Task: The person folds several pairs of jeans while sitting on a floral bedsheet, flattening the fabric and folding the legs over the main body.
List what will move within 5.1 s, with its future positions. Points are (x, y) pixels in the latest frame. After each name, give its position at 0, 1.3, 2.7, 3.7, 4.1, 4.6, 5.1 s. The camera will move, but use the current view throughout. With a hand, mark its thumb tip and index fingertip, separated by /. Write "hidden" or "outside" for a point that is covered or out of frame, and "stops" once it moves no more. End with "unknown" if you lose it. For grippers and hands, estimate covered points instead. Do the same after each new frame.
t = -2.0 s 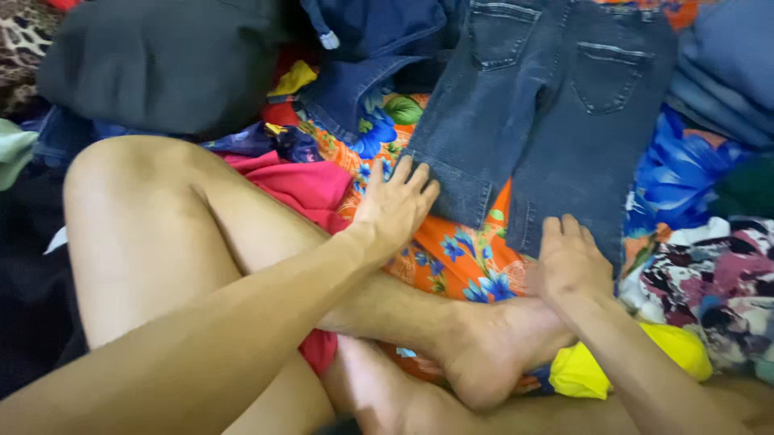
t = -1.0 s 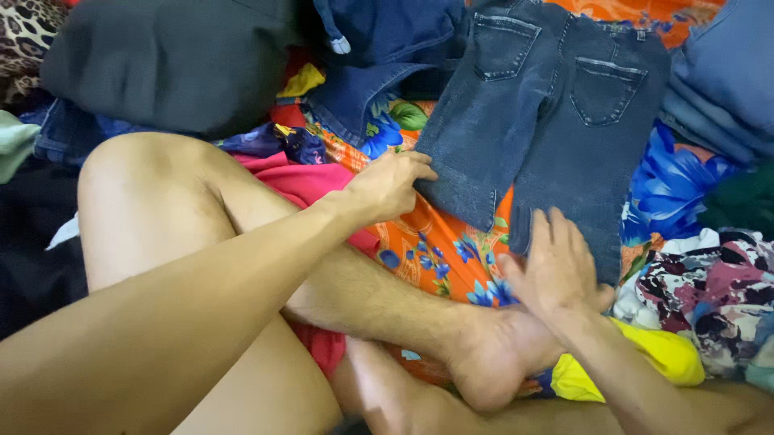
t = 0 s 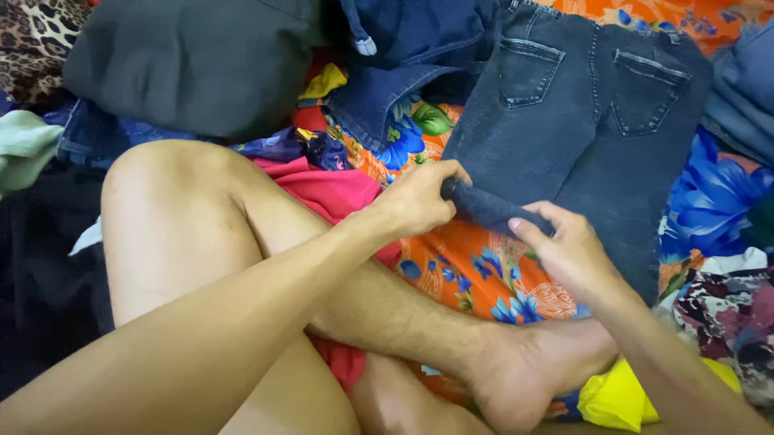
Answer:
faded dark gray jeans: (578, 145) (584, 134) (614, 147) (581, 146) (587, 151) (584, 137) (584, 137)
left hand: (452, 212)/(472, 189) (486, 205)/(487, 169) (599, 291)/(604, 274) (585, 228)/(556, 204) (607, 281)/(621, 232) (584, 284)/(594, 241) (467, 215)/(499, 193)
right hand: (517, 229)/(516, 220) (494, 211)/(508, 173) (652, 310)/(646, 274) (650, 239)/(670, 243) (631, 240)/(654, 210) (598, 256)/(612, 225) (577, 264)/(575, 229)

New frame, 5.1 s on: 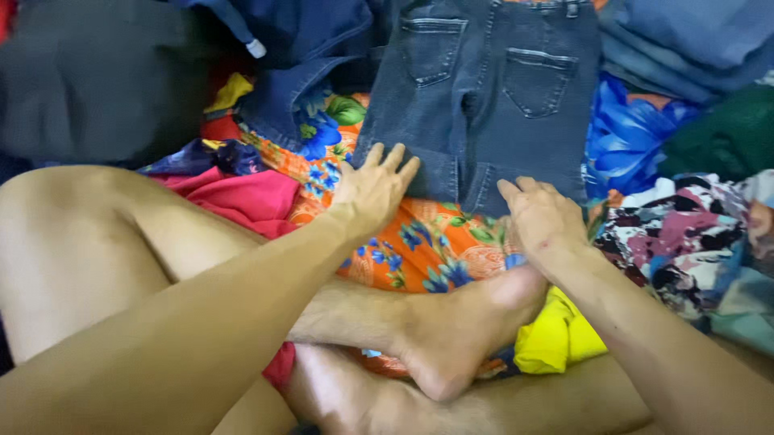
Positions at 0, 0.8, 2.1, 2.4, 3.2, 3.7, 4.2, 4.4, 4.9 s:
faded dark gray jeans: (484, 103) (480, 131) (484, 122) (484, 116) (482, 117) (481, 111) (456, 139) (457, 143) (466, 130)
left hand: (389, 197)/(417, 170) (377, 187)/(380, 191) (402, 133)/(393, 128) (396, 135)/(392, 124) (457, 169)/(448, 137) (376, 129)/(362, 140) (343, 187)/(333, 190) (345, 192)/(333, 196) (406, 161)/(384, 150)
right hand: (508, 227)/(502, 193) (529, 229)/(522, 215) (496, 167)/(523, 159) (493, 170)/(518, 147) (472, 176)/(495, 142) (453, 199)/(449, 166) (440, 225)/(435, 216) (434, 241)/(429, 221) (462, 167)/(454, 184)

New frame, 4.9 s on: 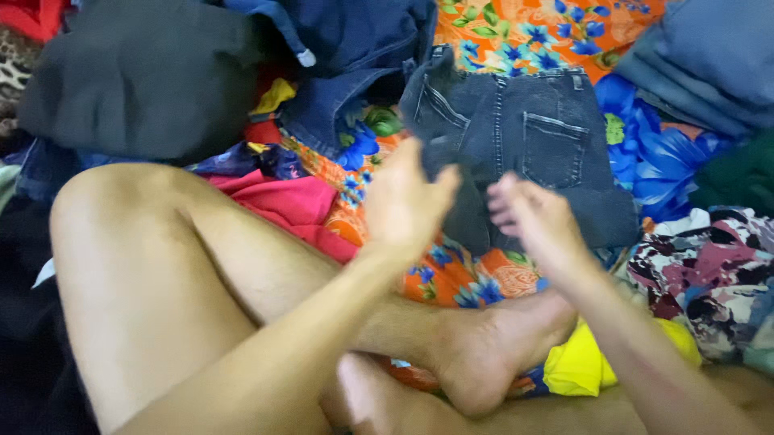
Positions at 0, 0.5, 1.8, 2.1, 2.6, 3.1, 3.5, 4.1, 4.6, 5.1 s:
faded dark gray jeans: (514, 151) (560, 156) (545, 149) (521, 162) (497, 181) (494, 177) (497, 187) (498, 171) (490, 181) (446, 213)
left hand: (453, 178)/(429, 164) (595, 243)/(625, 216) (533, 217)/(508, 196) (497, 219)/(471, 192) (425, 240)/(412, 206) (426, 233)/(415, 211) (426, 234)/(414, 211) (446, 214)/(420, 212) (458, 220)/(455, 228) (386, 191)/(367, 177)
right hand: (508, 187)/(494, 202) (623, 208)/(607, 201) (582, 188)/(636, 197) (545, 204)/(552, 221) (500, 228)/(548, 228) (563, 138)/(561, 155) (542, 197)/(560, 206) (455, 292)/(468, 232) (460, 296)/(488, 228) (483, 281)/(482, 243)

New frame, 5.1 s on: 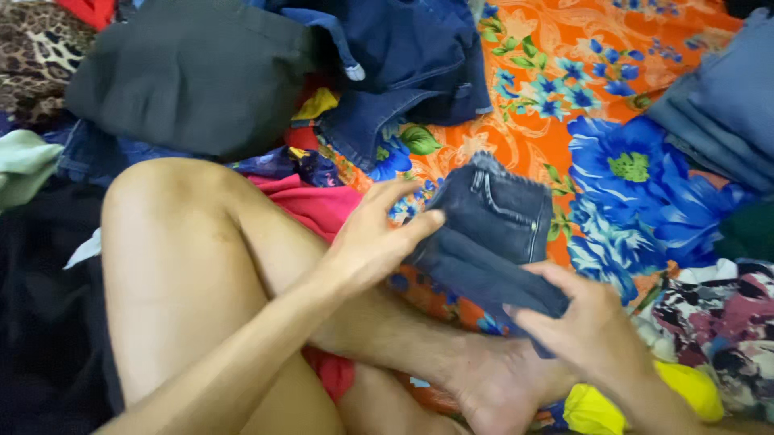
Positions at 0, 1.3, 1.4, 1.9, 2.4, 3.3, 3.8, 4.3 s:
faded dark gray jeans: (490, 242) (487, 260) (482, 258) (476, 264) (482, 259) (495, 264) (499, 229) (504, 223)
left hand: (441, 216)/(416, 198) (482, 225)/(480, 192) (481, 226)/(481, 194) (462, 288)/(421, 227) (465, 287)/(424, 226) (466, 263)/(438, 216) (490, 249)/(453, 263) (480, 257)/(439, 249)
right hand: (518, 313)/(518, 274) (489, 230)/(484, 200) (488, 231)/(488, 202) (482, 242)/(519, 245) (477, 257)/(507, 258) (484, 255)/(487, 275) (519, 229)/(499, 252) (503, 258)/(510, 248)

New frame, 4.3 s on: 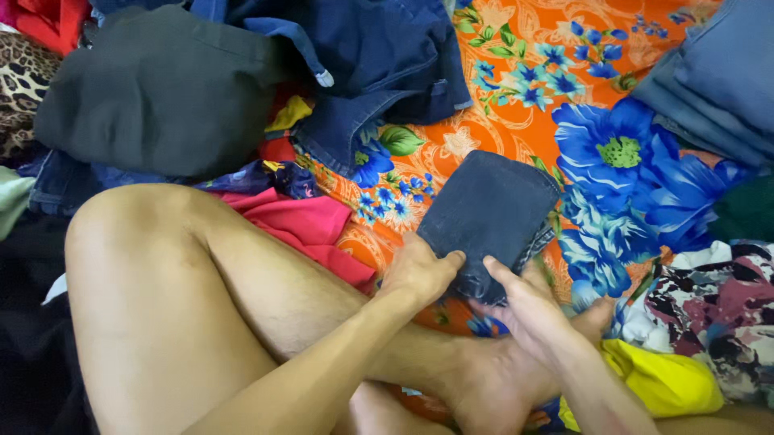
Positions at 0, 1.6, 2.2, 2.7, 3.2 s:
faded dark gray jeans: (490, 220) (618, 18) stops
dark blue jeans: (369, 87) (369, 87) (399, 163) (425, 229) (486, 170)
left hand: (463, 259)/(423, 252) (520, 125)/(494, 90) unknown
right hand: (486, 260)/(495, 248) (569, 137)/(578, 154) (462, 160)/(418, 205) (423, 211)/(420, 192) (629, 231)/(653, 287)

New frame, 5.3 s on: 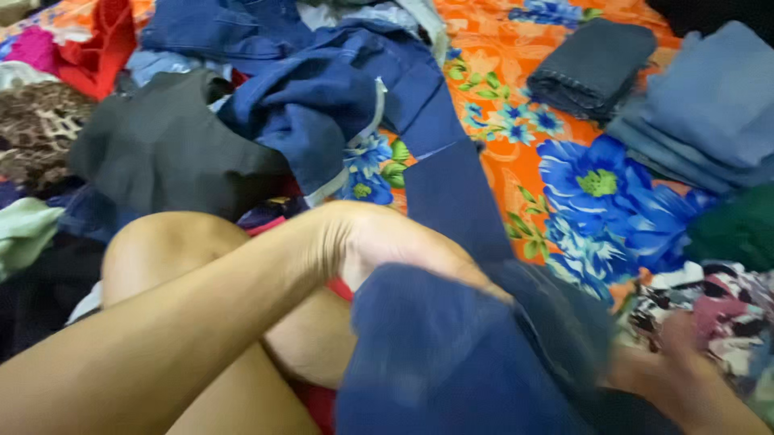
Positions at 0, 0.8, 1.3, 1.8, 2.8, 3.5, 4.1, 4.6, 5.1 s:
dark blue jeans: (472, 338) (547, 301) (544, 306) (558, 310) (535, 360) (580, 140) (523, 178) (459, 230) (373, 348)
left hand: (493, 309)/(477, 342) (472, 274)/(456, 261) (441, 283)/(432, 287) (473, 253)/(466, 247) (360, 272)/(345, 272) (412, 50)/(373, 46) (450, 305)/(411, 302) (352, 277)/(350, 259) (310, 398)/(315, 383)
right hand: (671, 325)/(593, 368) (657, 312)/(646, 305) (640, 324)/(614, 307) (642, 369)/(610, 375) (722, 365)/(678, 339) (748, 113)/outside (418, 239)/(426, 260) (439, 285)/(424, 287) (389, 386)/(388, 357)

